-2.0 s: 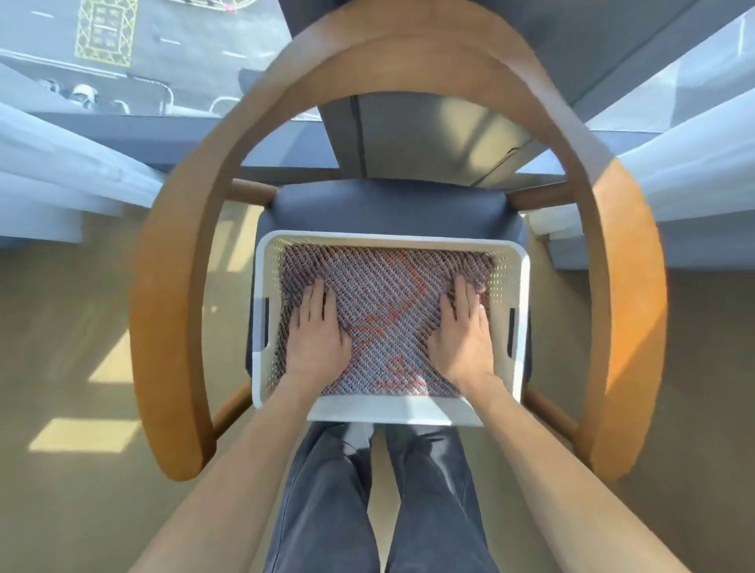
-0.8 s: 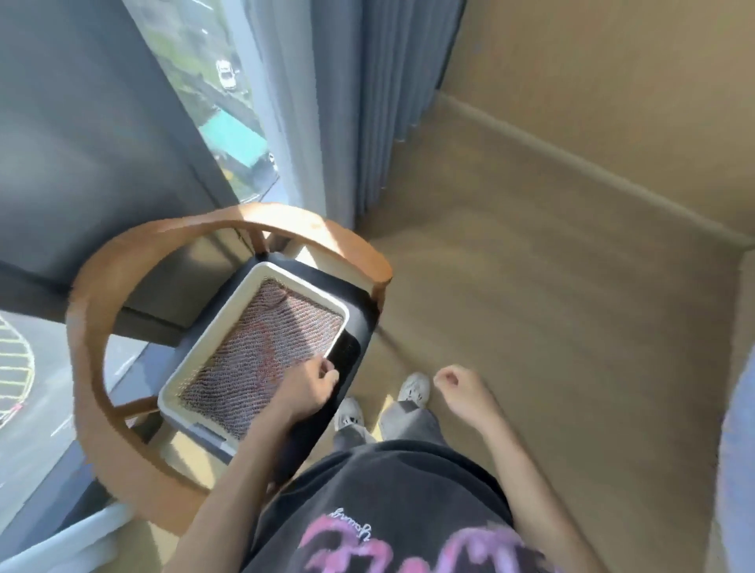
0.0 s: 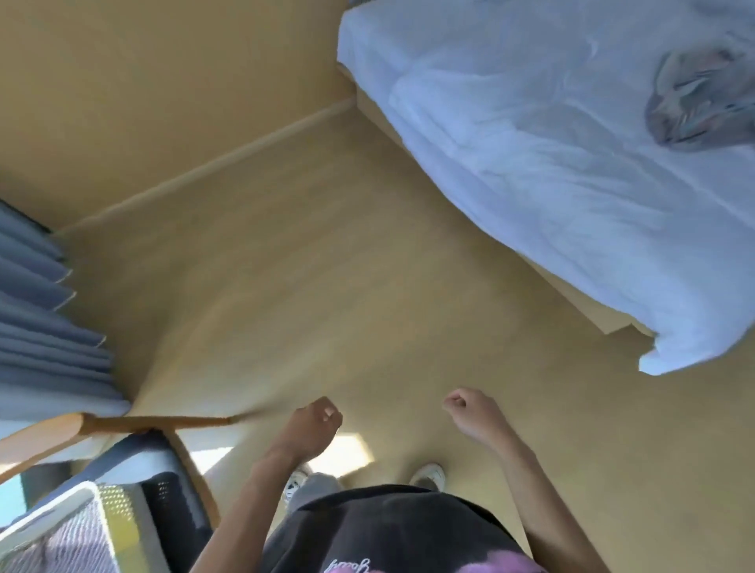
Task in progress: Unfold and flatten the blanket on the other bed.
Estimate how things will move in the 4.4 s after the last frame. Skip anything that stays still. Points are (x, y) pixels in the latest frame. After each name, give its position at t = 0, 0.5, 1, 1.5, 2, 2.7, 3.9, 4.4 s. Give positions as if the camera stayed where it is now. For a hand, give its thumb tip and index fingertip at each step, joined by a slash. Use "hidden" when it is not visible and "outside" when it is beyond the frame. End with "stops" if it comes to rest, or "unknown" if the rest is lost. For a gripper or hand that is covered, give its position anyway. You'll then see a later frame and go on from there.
left hand: (337, 411)/(339, 416) (501, 353)/(497, 360) (641, 271)/(639, 280) outside outside outside outside outside/(747, 140)
right hand: (446, 401)/(442, 408) (600, 405)/(592, 410) (738, 336)/(723, 338) outside outside outside outside outside

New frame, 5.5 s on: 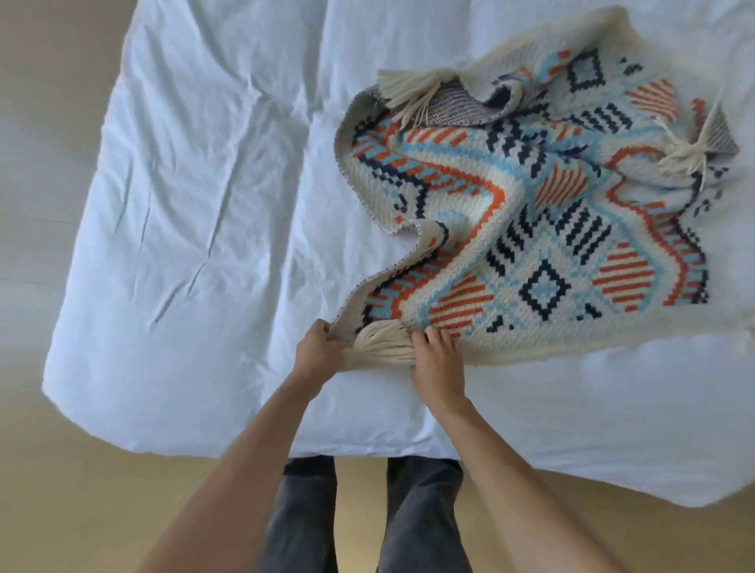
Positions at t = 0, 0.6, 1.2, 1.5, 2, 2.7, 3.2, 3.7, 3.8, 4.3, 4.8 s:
patterned knit blanket with tassels: (549, 195) (540, 197) (541, 191) (536, 203) (509, 224) (487, 209) (473, 206) (462, 205) (460, 206) (362, 164) (372, 157)
left hand: (325, 344)/(335, 338) (389, 338)/(372, 323) (412, 364)/(394, 337) (348, 375)/(337, 365) (281, 359)/(265, 355) (269, 202)/(243, 200) (341, 300)/(319, 311) (305, 312)/(308, 300) (271, 298)/(272, 287) (134, 66)/(116, 78) (235, 250)/(212, 262)
right hand: (421, 355)/(414, 340) (492, 361)/(483, 337) (574, 347)/(557, 334) (548, 363)/(535, 351) (474, 381)/(466, 368) (335, 329)/(326, 326) (373, 254)/(356, 244) (308, 229)/(283, 204) (296, 211)/(284, 197) outside (263, 214)/(249, 201)

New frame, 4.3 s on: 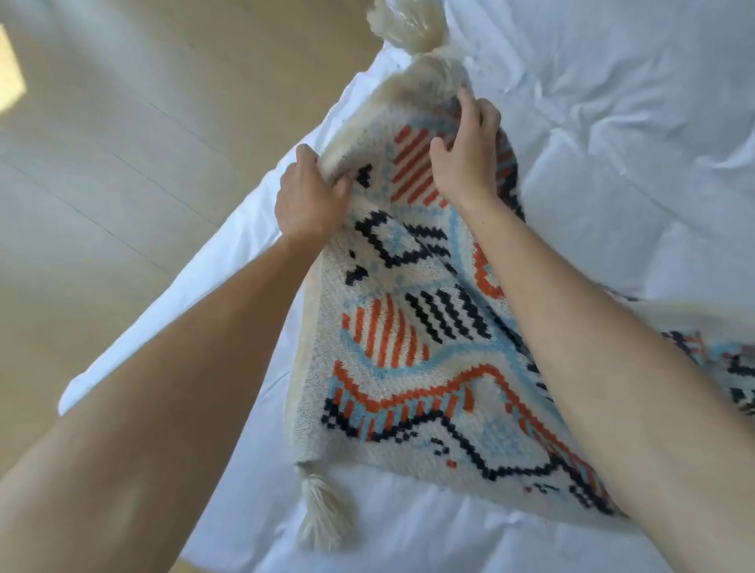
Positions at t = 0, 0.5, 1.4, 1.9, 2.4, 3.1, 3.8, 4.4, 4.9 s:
patterned knit blanket with tassels: (484, 325) (509, 344) (486, 382) (497, 381) (562, 416) (576, 476) (598, 505) (585, 527) (578, 523)
left hand: (342, 174)/(317, 171) (330, 376)/(301, 376) (207, 433)/(207, 387) (460, 505)/(461, 473) (578, 528)/(584, 499) outside outside outside outside
right hand: (443, 136)/(461, 89) (381, 363)/(373, 340) (332, 492)/(323, 462) (598, 558)/(596, 510) (741, 559)/(734, 518) outside outside outside outside

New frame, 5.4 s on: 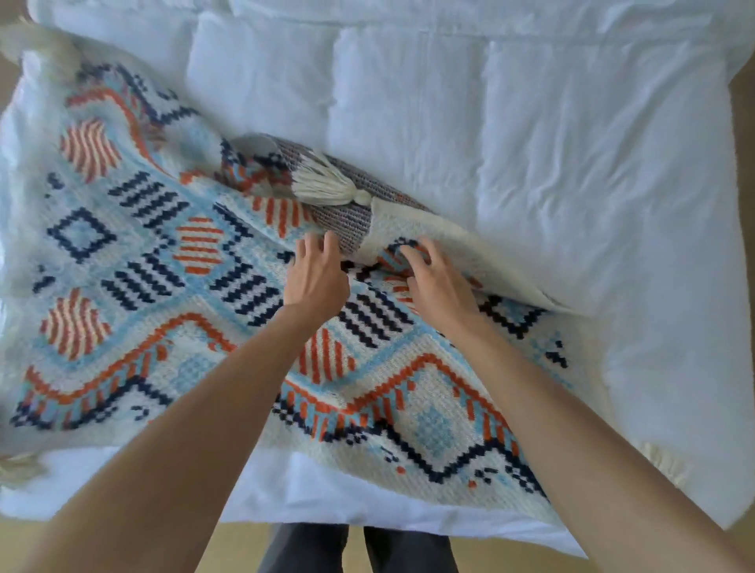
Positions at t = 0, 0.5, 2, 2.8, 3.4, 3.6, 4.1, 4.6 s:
patterned knit blanket with tassels: (265, 278) (320, 277) (355, 259) (379, 232) (382, 239) (385, 244) (366, 251) (333, 233)
left hand: (329, 268)/(332, 243) (334, 200)/(340, 159) (389, 129)/(385, 107) (462, 145)/(463, 119) (551, 400)/(547, 378) (533, 459)/(540, 426) (508, 450)/(511, 422) (343, 365)/(342, 349)
right hand: (419, 279)/(403, 243) (501, 184)/(509, 173) (557, 144)/(554, 106) (558, 169)/(568, 138) (610, 415)/(627, 398) (606, 431)/(610, 427) (582, 435)/(587, 407) (433, 383)/(425, 363)

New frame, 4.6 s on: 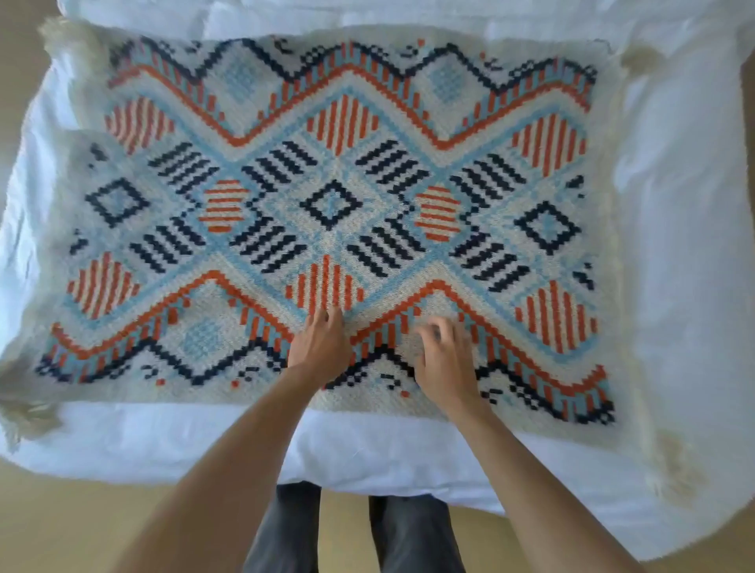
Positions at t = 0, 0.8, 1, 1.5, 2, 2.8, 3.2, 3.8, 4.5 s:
patterned knit blanket with tassels: (330, 210) (330, 210) (318, 205) (312, 199) (303, 190) (238, 201) (238, 194) (329, 211) (329, 211)
left hand: (339, 331)/(339, 317) (182, 179)/(181, 159) (163, 129)/(161, 99) (188, 93)/(183, 79) (114, 31)/(113, 7) (68, 144)/(74, 166) (47, 183)/(46, 172) (173, 187)/(172, 188) (435, 317)/(440, 316)
right hand: (426, 350)/(419, 331) (282, 187)/(282, 169) (265, 126)/(260, 103) (232, 78)/(247, 86) (235, 28)/(230, 12) (116, 99)/(61, 66) (87, 83)/(75, 48) (225, 209)/(229, 194) (548, 379)/(538, 374)

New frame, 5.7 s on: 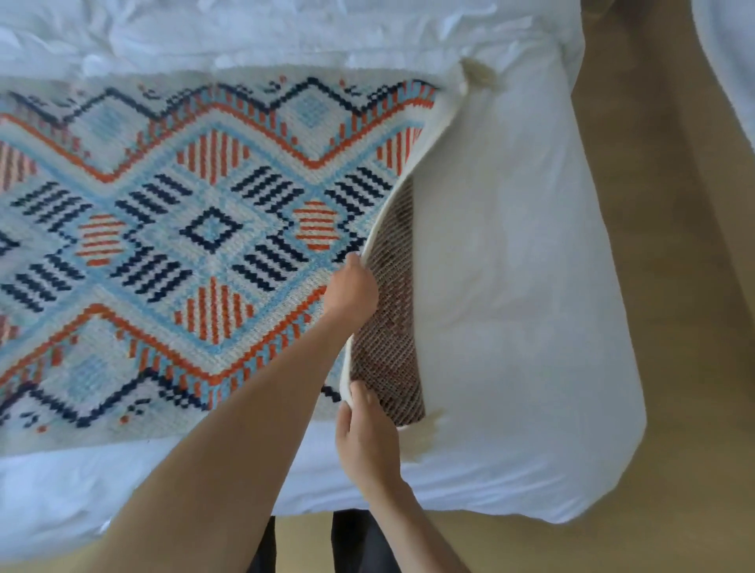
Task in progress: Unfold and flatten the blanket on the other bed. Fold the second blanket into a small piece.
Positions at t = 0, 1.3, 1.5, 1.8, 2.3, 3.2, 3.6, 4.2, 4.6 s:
patterned knit blanket with tassels: (212, 242) (120, 255) (106, 256) (80, 257) (44, 260) (60, 258) stops
left hand: (361, 268)/(360, 269) (36, 306)/(48, 304) (3, 308)/(16, 309) outside outside outside outside outside outside
right hand: (345, 396)/(345, 388) outside/(7, 432) outside outside outside outside outside outside outside

